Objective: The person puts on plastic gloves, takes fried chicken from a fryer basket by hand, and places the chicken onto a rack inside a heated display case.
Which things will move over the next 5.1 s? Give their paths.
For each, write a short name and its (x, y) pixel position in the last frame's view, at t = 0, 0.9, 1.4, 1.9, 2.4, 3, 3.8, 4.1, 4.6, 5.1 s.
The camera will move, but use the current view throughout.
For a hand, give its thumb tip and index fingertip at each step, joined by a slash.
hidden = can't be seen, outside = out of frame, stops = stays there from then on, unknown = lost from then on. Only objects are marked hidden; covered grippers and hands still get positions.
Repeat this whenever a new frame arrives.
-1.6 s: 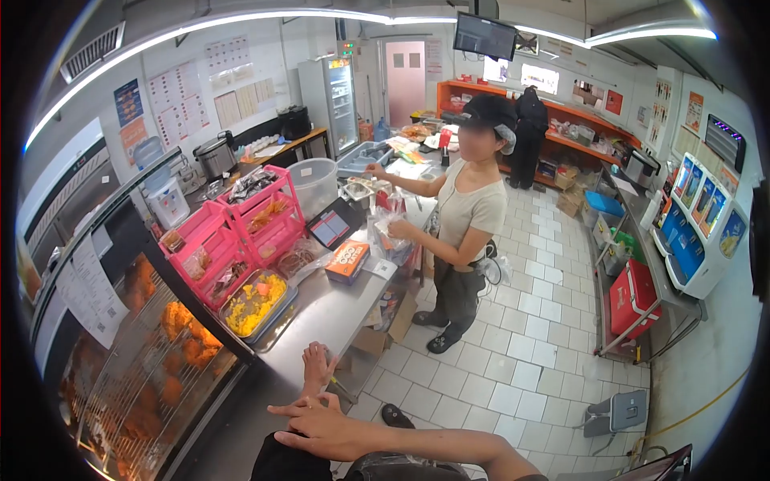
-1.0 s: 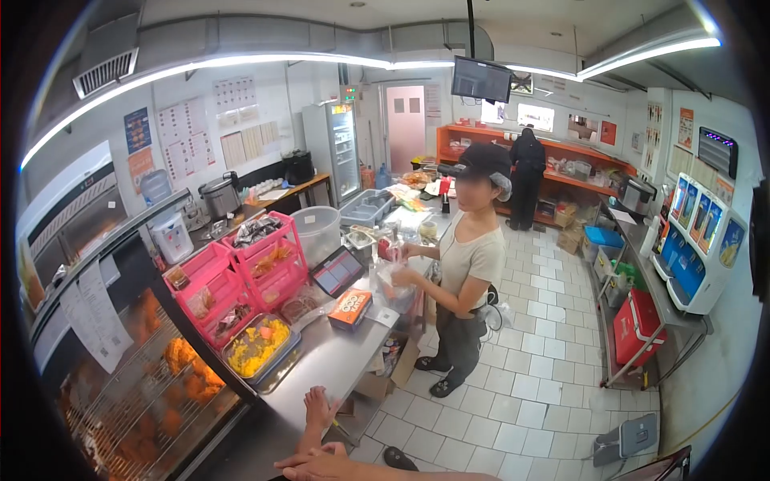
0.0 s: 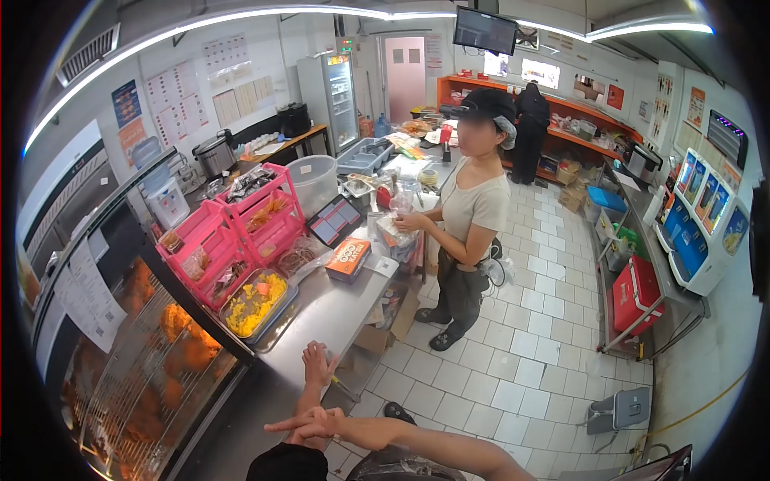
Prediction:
left hand: (337, 358)/(325, 347) (338, 358)/(325, 348) (336, 356)/(324, 348) (334, 353)/(323, 345) (328, 352)/(315, 345) (345, 331)/(334, 326) (357, 310)/(355, 305) (359, 309)/(356, 304) (366, 303)/(359, 298) (375, 316)/(378, 303)
right hand: (303, 419)/(280, 422) (295, 407)/(266, 421) (281, 417)/(262, 427) (299, 384)/(286, 383) (399, 367)/(406, 364) (444, 360)/(455, 361) (474, 368)/(477, 371) (427, 301)/(426, 299) (438, 410)/(447, 404) (424, 419)/(427, 420)

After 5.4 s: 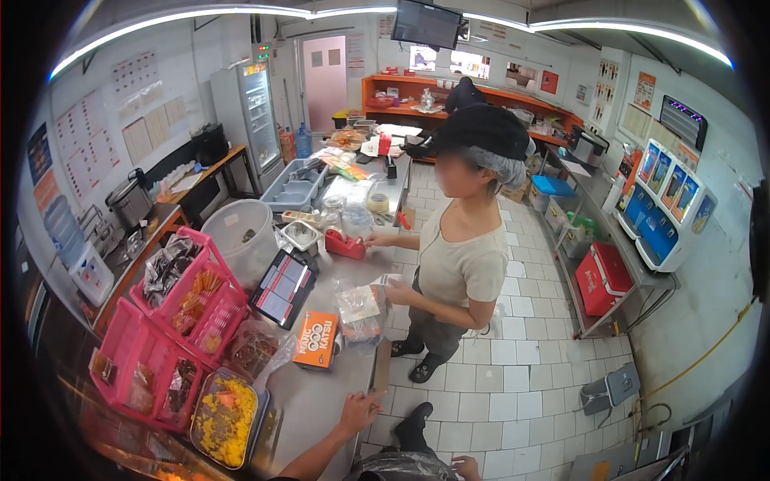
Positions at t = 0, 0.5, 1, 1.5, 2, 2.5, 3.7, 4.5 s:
left hand: (380, 410)/(383, 394) (384, 402)/(380, 393) (394, 389)/(402, 377) (412, 335)/(404, 316) (455, 370)/(463, 363) (441, 379)/(455, 373) (415, 411)/(421, 407) (375, 390)/(370, 383)
right hand: (452, 467)/(451, 461) (458, 430)/(457, 424) (463, 430)/(461, 429) (466, 353)/(482, 339) (472, 433)/(486, 426) (478, 407)/(485, 401) (475, 478)/(477, 473) (467, 452)/(474, 443)

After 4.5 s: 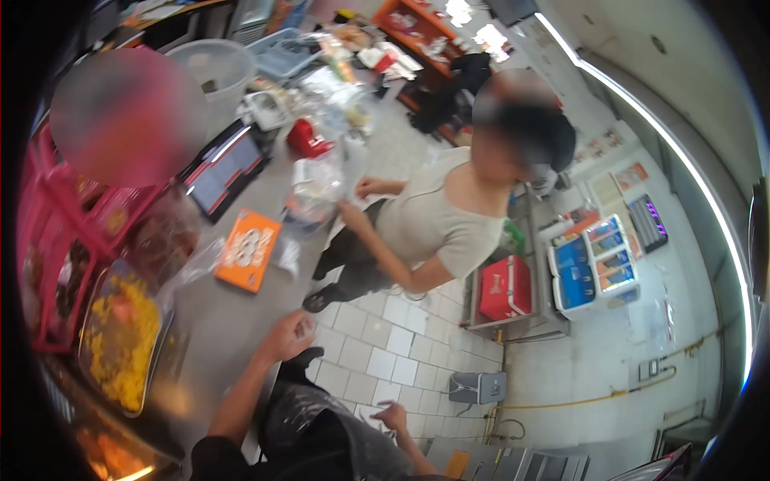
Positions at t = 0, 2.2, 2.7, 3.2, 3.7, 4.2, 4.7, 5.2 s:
left hand: (312, 338)/(308, 328) (320, 308)/(320, 318) (367, 400)/(360, 398) (410, 427)/(403, 423) (450, 460)/(448, 457) (474, 445)/(468, 444) (518, 440)/(510, 446) (512, 442)/(509, 446)
right hand: (373, 415)/(380, 407) (370, 440)/(370, 435) (328, 471)/(331, 467) (406, 480)/(409, 478) outside outside outside outside

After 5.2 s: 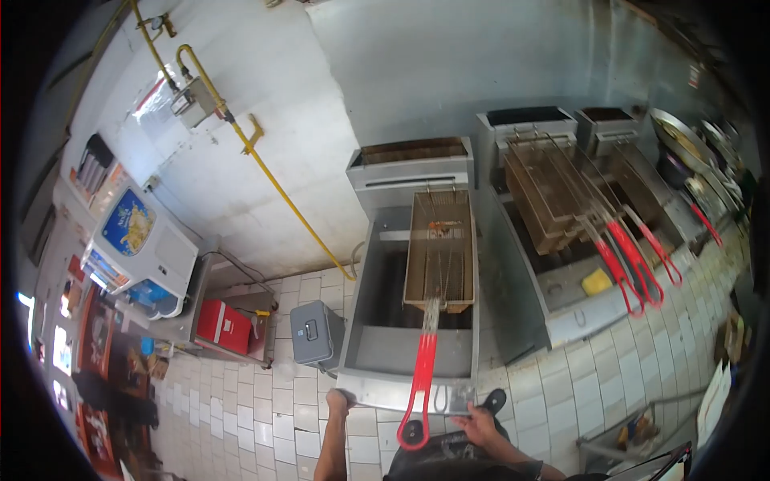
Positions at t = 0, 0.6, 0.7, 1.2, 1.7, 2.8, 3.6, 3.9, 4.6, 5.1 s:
left hand: (337, 384)/(345, 385) (385, 412)/(376, 405) (396, 456)/(393, 448) outside outside outside unknown
right hand: (472, 403)/(466, 401) (489, 378)/(480, 376) (466, 399)/(458, 396) outside outside outside unknown

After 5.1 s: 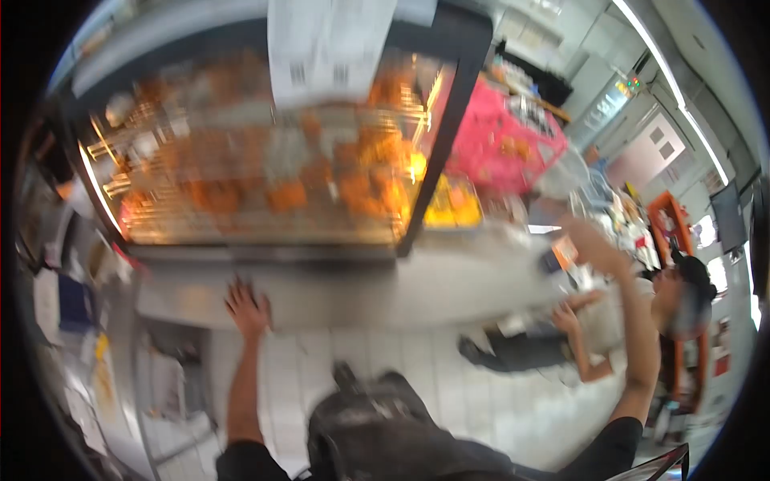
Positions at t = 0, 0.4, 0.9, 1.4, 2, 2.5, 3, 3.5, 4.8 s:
left hand: (261, 295)/(245, 281) (259, 293)/(248, 280) (264, 296)/(250, 283) (305, 314)/(293, 293) (303, 310)/(288, 292) (302, 304)/(290, 287) (302, 312)/(301, 285) (310, 313)/(301, 288) (439, 318)/(419, 299)
right hand: (572, 240)/(561, 220) (471, 264)/(484, 241) (424, 302)/(444, 278) (446, 257)/(457, 237) (434, 265)/(447, 240) (425, 283)/(444, 259) (460, 255)/(470, 233) (444, 260)/(456, 235) (440, 307)/(431, 277)

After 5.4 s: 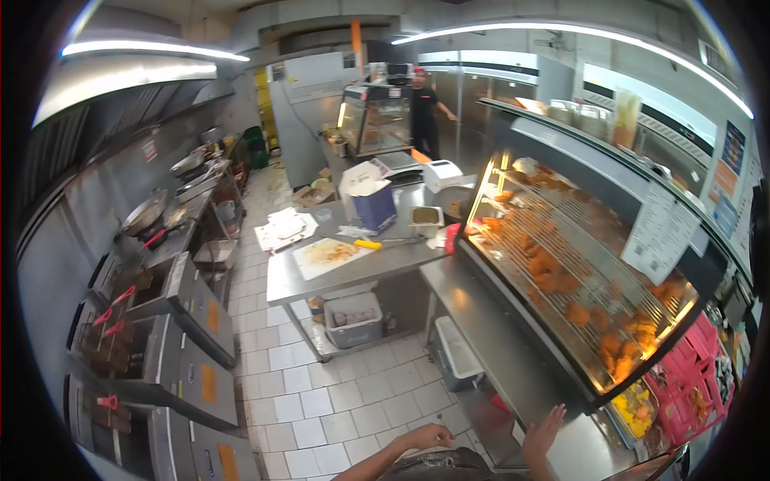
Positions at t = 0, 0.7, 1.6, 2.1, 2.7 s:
left hand: (448, 444)/(448, 441) (271, 424)/(265, 415) (214, 334)/(217, 335) (216, 277)/(216, 280) (220, 252)/(221, 255)
right hand: (534, 428)/(556, 408) (372, 337)/(376, 334) (168, 170)/(158, 172) (195, 161)/(198, 154) (222, 181)/(219, 182)

